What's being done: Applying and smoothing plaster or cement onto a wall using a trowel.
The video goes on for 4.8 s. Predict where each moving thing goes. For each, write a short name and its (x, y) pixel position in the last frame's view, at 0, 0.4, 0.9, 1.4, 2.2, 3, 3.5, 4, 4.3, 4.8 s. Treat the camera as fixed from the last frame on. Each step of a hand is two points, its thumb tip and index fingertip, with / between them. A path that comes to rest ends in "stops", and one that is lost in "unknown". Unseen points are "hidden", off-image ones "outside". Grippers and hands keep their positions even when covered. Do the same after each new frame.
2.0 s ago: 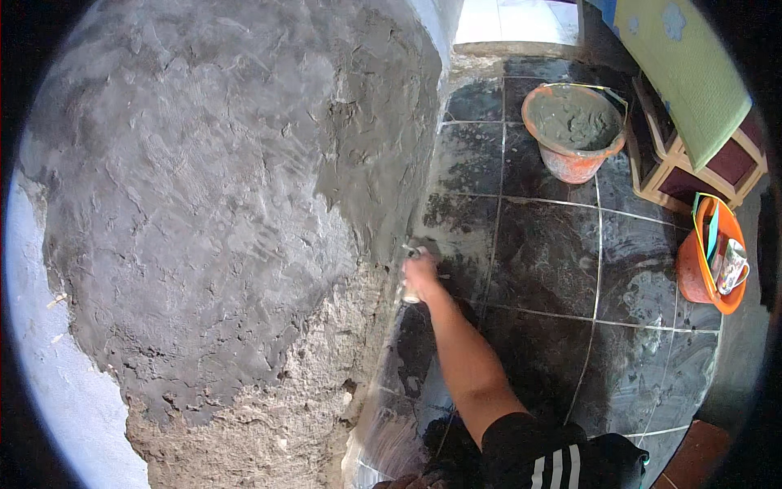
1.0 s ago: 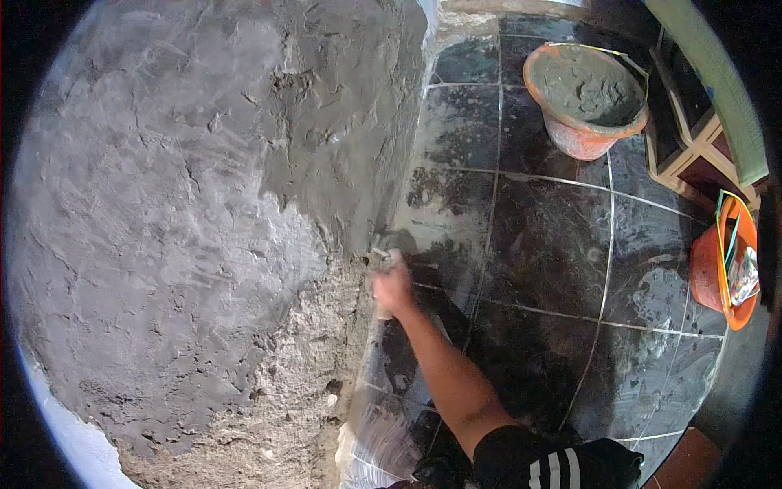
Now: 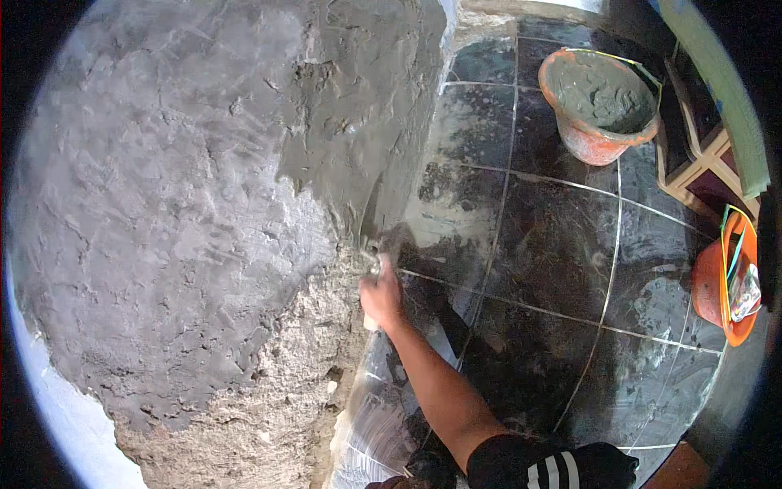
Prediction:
pointed metal trowel with pale handle: (367, 242) (361, 265) (359, 365) (585, 244) (667, 398) (687, 369) (606, 327) (586, 322) (622, 311) (469, 210)
orange bucket of wet cement: (599, 104) (599, 104) (599, 104) (599, 104) (598, 101) (604, 244) (598, 286) stops
left hand: outside outside outside outside/(532, 473) (574, 117)/(574, 119) (590, 311)/(573, 286) (521, 342)/(514, 324) (501, 326)/(497, 310) (441, 308)/(434, 293) (479, 468)/(480, 436)
right hand: (368, 277)/(381, 255) (361, 292)/(377, 276) (377, 406)/(383, 380) (603, 305)/(611, 267) (657, 444)/(670, 426) (694, 426)/(714, 400) (648, 343)/(657, 320) (619, 350)/(620, 340) (646, 368)/(637, 346) (464, 285)/(473, 250)

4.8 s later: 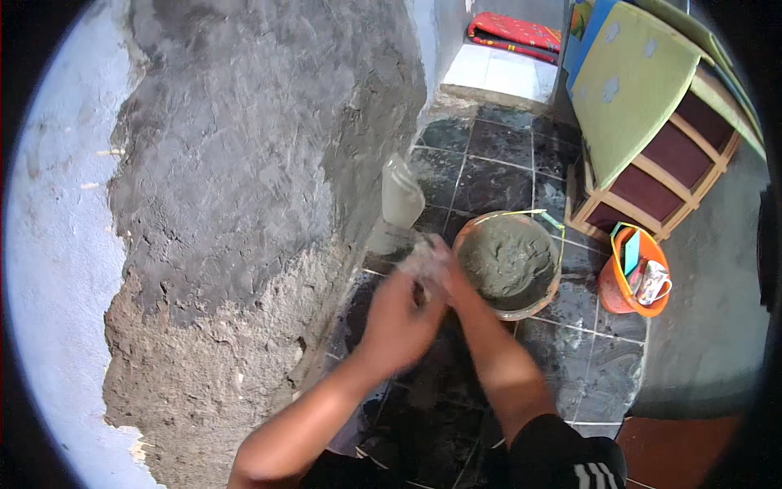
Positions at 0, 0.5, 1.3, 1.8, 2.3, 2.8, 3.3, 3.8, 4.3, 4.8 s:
pointed metal trowel with pale handle: (406, 213) (348, 256) (343, 278) (325, 242) (347, 237) (324, 251) (312, 242) (331, 237) (338, 262) (306, 263)
left hand: (431, 289)/(427, 269) (427, 402)/(427, 367) (421, 397)/(422, 362) (406, 390)/(411, 353) (408, 394)/(410, 354) (409, 394)/(414, 353) (405, 393)/(411, 354) (402, 398)/(404, 358) (409, 399)/(411, 357) (410, 396)/(414, 357)
right hand: (400, 259)/(405, 241) (352, 284)/(363, 273) (336, 303)/(348, 287) (318, 273)/(334, 258) (339, 266)/(349, 253) (319, 283)/(330, 266) (310, 283)/(326, 260) (324, 268)/(342, 254) (329, 298)/(341, 280) (313, 300)/(329, 277)

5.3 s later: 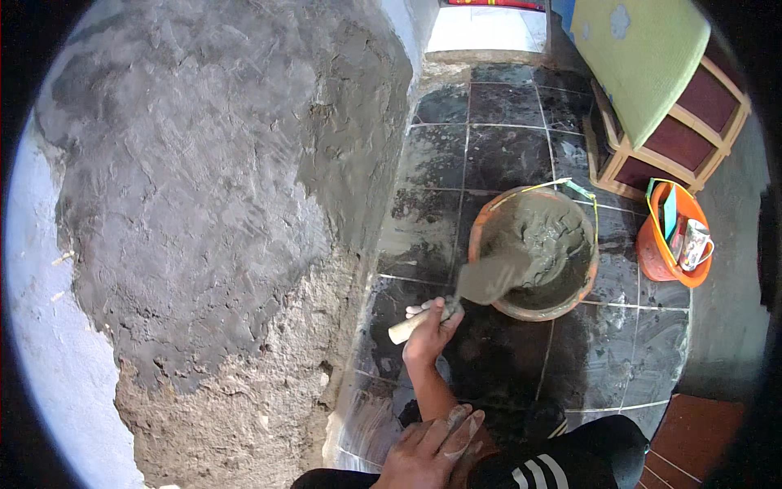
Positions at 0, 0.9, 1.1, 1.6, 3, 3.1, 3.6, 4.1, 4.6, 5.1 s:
pointed metal trowel with pale handle: (474, 286) (437, 301) (480, 311) (479, 254) (366, 261) (363, 251) (332, 261) (339, 265) (369, 241) (343, 253)
left hand: (469, 447)/(472, 417) (485, 471)/(496, 451) outside/(485, 485) outside (433, 446)/(433, 435) (433, 446)/(435, 435) (433, 438)/(437, 420) (430, 427)/(427, 410) (436, 433)/(439, 422) (441, 428)/(442, 418)
right hand: (435, 299)/(444, 295) (402, 343)/(418, 324) (464, 330)/(458, 328) (472, 268)/(454, 270) (365, 286)/(375, 270) (369, 275)/(379, 261) (342, 294)/(349, 274) (347, 300)/(355, 282) (359, 266)/(372, 254) (341, 295)/(351, 271)

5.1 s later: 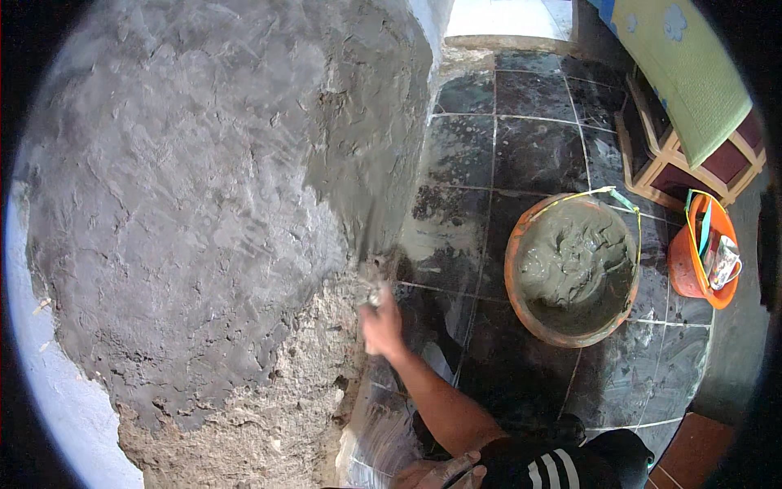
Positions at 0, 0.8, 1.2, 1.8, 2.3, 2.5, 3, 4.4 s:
pointed metal trowel with pale handle: (362, 262) (294, 374) (534, 260) (598, 305) (602, 273) (587, 292) (607, 216) (369, 263)
left hand: (472, 477)/(477, 474) outside outside/(571, 471) (521, 425)/(528, 400) (541, 453)/(562, 424) (531, 460)/(556, 431) (528, 482)/(565, 452) (482, 471)/(499, 448)
right hand: (360, 308)/(371, 282) (349, 401)/(336, 374) (604, 268)/(589, 225) (628, 286)/(627, 278) (625, 263)/(623, 254) (626, 288)/(630, 280) (625, 279)/(625, 268) (372, 315)/(383, 295)

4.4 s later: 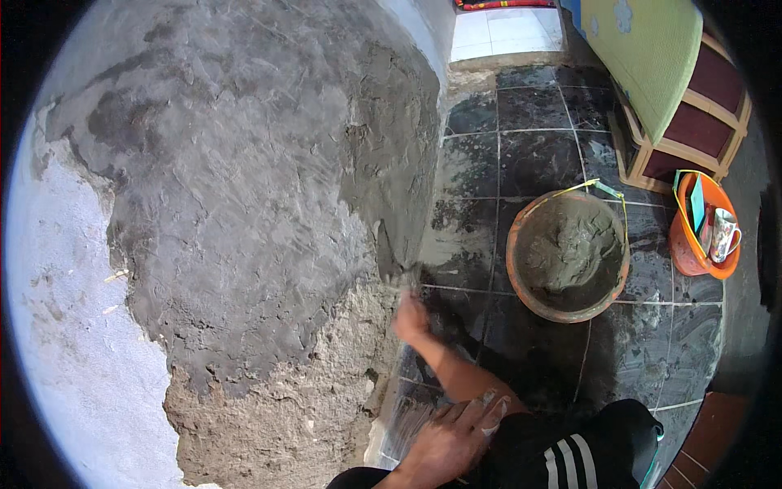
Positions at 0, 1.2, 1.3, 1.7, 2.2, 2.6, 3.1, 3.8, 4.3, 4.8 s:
pointed metal trowel with pale handle: (390, 269) (361, 274) (359, 281) (382, 268) (399, 259) (355, 282) (383, 282) (362, 267) (379, 324) (371, 332)
left hand: (487, 428)/(499, 403) (489, 427)/(502, 401) (485, 426)/(499, 402) (483, 426)/(495, 402) (474, 432)/(487, 403) (472, 431)/(490, 403) (463, 435)/(484, 407) (468, 435)/(484, 409) (485, 436)/(500, 404) (476, 447)/(491, 410)
right hand: (394, 314)/(403, 297) (372, 320)/(374, 293) (374, 323)/(376, 294) (387, 305)/(394, 281) (397, 295)/(406, 271) (368, 324)/(370, 296) (386, 319)/(393, 293) (376, 312)/(377, 286) (383, 354)/(382, 331) (374, 370)/(379, 349)

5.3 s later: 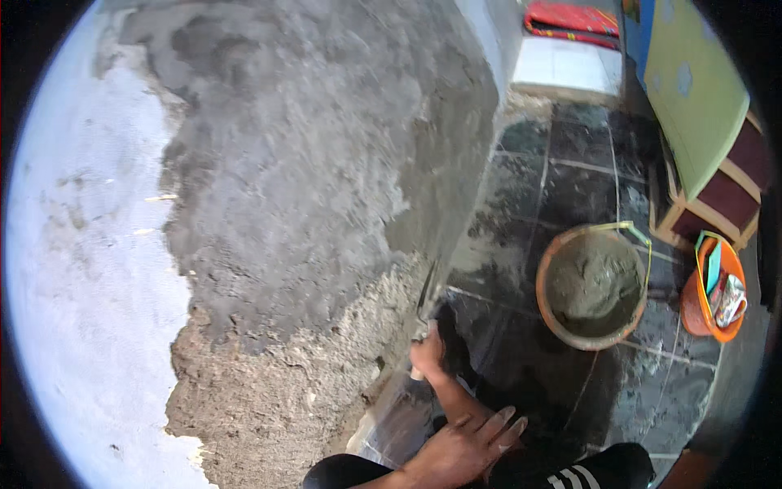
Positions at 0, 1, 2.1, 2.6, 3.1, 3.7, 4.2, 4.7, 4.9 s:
pointed metal trowel with pale handle: (424, 308) (498, 292) (590, 313) (600, 295) (601, 304) (594, 314) (598, 298) (610, 280) (597, 306)
left hand: (502, 446)/(518, 418) (533, 450)/(565, 420) (527, 464)/(547, 442) (513, 459)/(531, 438) (508, 455)/(527, 434) (512, 457)/(532, 434) (511, 450)/(529, 429) (505, 439)/(520, 419) (508, 432)/(523, 413)
right hand: (412, 343)/(421, 327) (553, 313)/(538, 284) (620, 306)/(625, 297) (627, 292)/(633, 284) (626, 310)/(636, 295) (625, 313)/(638, 301) (624, 292)/(627, 292) (635, 267)/(639, 270) (630, 296)/(635, 298)

